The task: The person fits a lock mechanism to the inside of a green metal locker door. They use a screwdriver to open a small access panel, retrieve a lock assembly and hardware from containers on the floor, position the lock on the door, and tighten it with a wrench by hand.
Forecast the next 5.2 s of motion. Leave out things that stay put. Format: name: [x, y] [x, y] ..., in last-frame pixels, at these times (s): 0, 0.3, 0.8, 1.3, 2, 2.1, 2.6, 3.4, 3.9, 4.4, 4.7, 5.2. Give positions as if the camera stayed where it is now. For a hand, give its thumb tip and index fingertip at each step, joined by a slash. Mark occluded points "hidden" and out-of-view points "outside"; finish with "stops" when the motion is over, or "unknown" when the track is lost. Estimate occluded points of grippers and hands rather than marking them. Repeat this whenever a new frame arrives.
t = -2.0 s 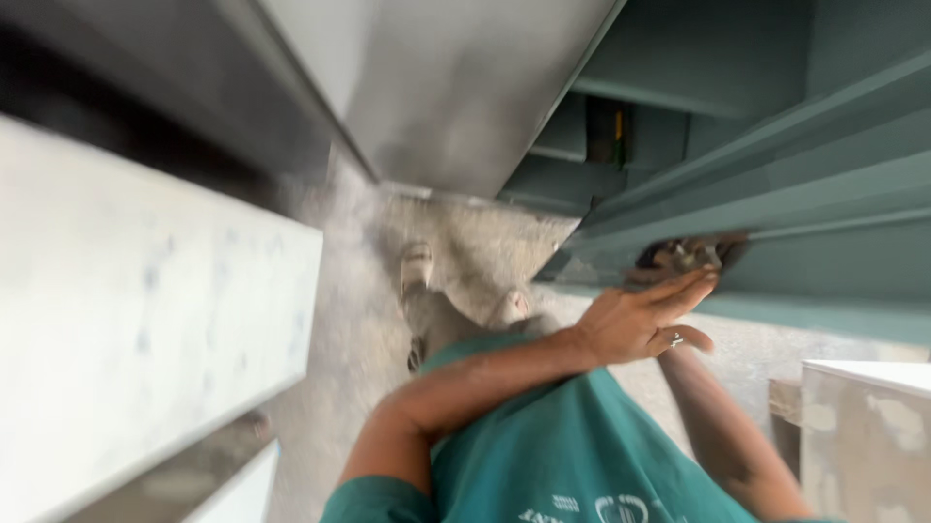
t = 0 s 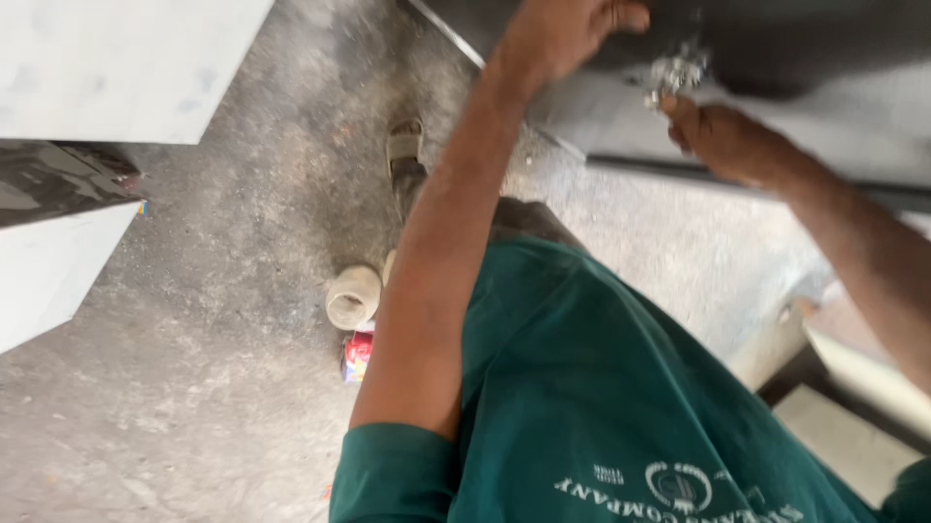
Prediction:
grey-green metal locker door with chrome handle: [713, 80] [705, 74] [697, 81] [661, 57] [668, 47] [682, 43] [709, 43] [679, 116] [684, 117] [672, 208] [661, 227] [714, 244]
bunch of keys tied with string: hidden hidden [562, 163] [581, 168] [627, 100] [635, 90] [654, 81] [654, 148] [666, 154] [654, 134] [647, 123] [637, 104]
left hand: [652, 18]/[638, 1] [571, 35]/[584, 42] [582, 108]/[600, 96] [613, 34]/outside [611, 13]/outside [622, 11]/outside [649, 8]/outside [597, 113]/[575, 95] [598, 118]/[580, 108] [568, 216]/[632, 190] [551, 280]/[574, 277] [559, 281]/[587, 283]
right hand: [670, 96]/[698, 150] [673, 107]/[690, 110] [564, 181]/[562, 167] [580, 195]/[586, 184] [619, 107]/[624, 115] [631, 99]/[635, 107] [651, 80]/[649, 93] [659, 163]/[662, 150] [649, 170]/[645, 183] [626, 193]/[640, 180] [564, 175]/[578, 168] [662, 73]/[670, 54]

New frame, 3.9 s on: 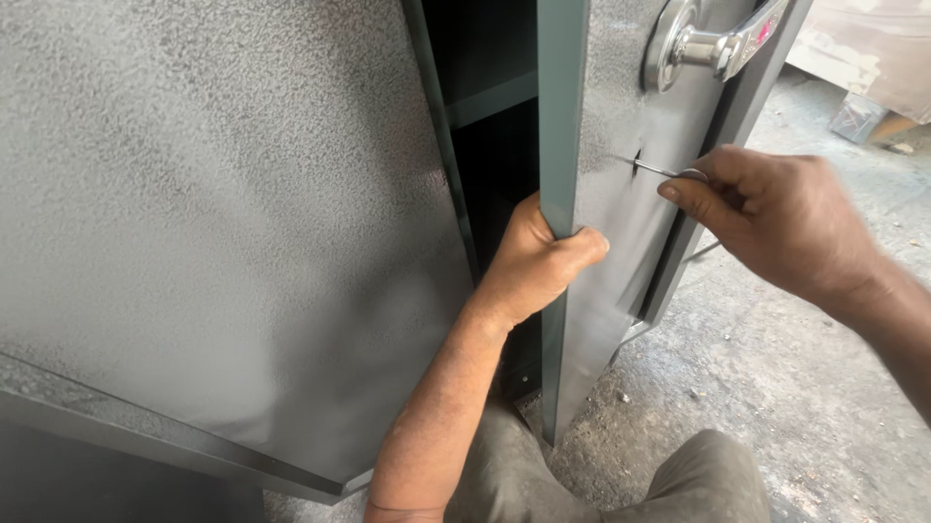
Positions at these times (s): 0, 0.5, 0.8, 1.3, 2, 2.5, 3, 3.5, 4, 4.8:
grey-green metal locker door with chrome handle: [618, 189] [744, 208] [759, 247] [792, 192] [822, 220] stops
bunch of keys tied with string: [672, 173] [638, 190] [619, 200] [591, 214] [496, 71] stops
yellow and green screwdriver: hidden [560, 199] [560, 199] [560, 199] [560, 199] [565, 199] [638, 259] [631, 371] [603, 204] [550, 195]
left hand: [599, 241]/[577, 258] [770, 317]/[741, 189] [894, 414]/[892, 363] [886, 402]/[896, 348] [705, 358]/[715, 347] [525, 254]/[525, 218] [531, 227]/[519, 213] [505, 199]/[497, 190] [524, 203]/[503, 190] [556, 261]/[561, 251]
right hand: [692, 197]/[711, 210] [741, 204]/[715, 194] [678, 314]/[667, 296] [563, 182]/[545, 178] [586, 108]/[583, 90] [563, 231]/[566, 229] [637, 296]/[642, 278] [623, 359]/[633, 384] [599, 225]/[602, 222] [565, 205]/[555, 196]

